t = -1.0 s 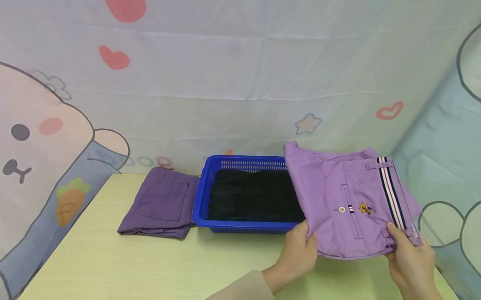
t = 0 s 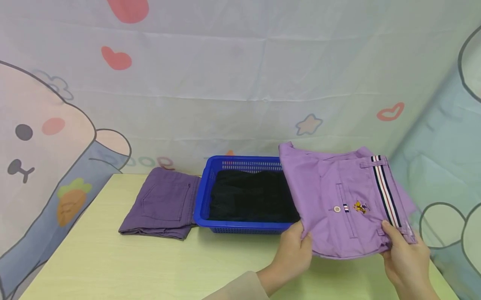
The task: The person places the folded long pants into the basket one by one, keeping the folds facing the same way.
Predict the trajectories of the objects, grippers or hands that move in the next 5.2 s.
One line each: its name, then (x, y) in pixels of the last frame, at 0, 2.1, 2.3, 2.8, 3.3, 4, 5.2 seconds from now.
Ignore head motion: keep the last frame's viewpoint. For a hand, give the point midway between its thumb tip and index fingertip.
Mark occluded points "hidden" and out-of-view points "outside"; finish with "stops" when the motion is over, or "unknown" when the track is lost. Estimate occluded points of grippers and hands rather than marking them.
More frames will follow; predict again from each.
light purple folded pants: (346, 202) (336, 200) (334, 200) (331, 199) (329, 198) (323, 197) (299, 192)
left hand: (307, 225) (298, 221) (296, 221) (293, 221) (291, 221) (285, 219) (263, 215)

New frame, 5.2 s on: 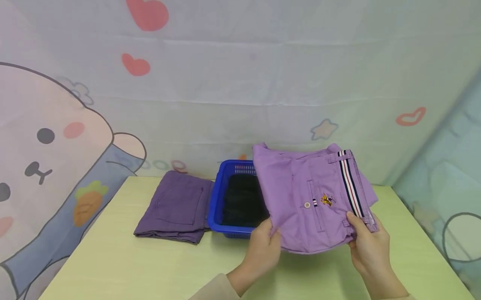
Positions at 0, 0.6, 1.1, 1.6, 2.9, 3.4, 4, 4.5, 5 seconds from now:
light purple folded pants: (315, 198) (314, 197) (310, 197) (305, 197) (288, 194) (283, 191) (281, 190) (280, 191) (278, 192)
left hand: (277, 221) (276, 219) (271, 219) (265, 220) (249, 213) (245, 209) (242, 206) stops
right hand: (341, 205) (339, 203) (336, 203) (331, 204) (314, 202) (308, 200) stops

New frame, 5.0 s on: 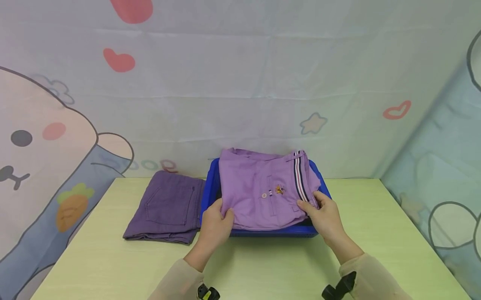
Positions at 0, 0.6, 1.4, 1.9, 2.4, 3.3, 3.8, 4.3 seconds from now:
right hand: (296, 198) (297, 201) (295, 202) (295, 204) (295, 206) (290, 200) stops

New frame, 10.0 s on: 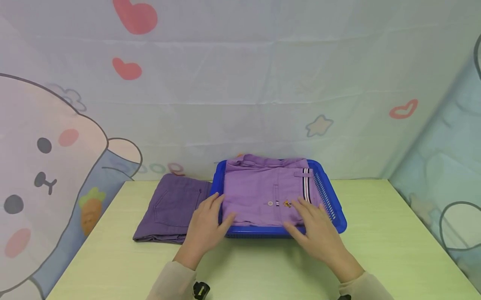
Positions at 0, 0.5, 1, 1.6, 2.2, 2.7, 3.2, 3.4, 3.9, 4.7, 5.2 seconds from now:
left hand: (228, 201) (220, 199) (215, 199) (211, 198) (209, 199) unknown
right hand: (283, 208) (279, 210) (277, 211) (275, 214) (271, 215) (267, 218) (263, 220) (261, 221) (257, 225) (252, 232) (250, 235)

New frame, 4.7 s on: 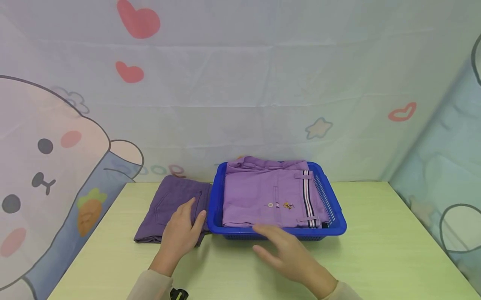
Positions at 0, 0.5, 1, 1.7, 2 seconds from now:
right hand: (252, 232) (250, 236) (248, 240) (243, 241) (240, 243)

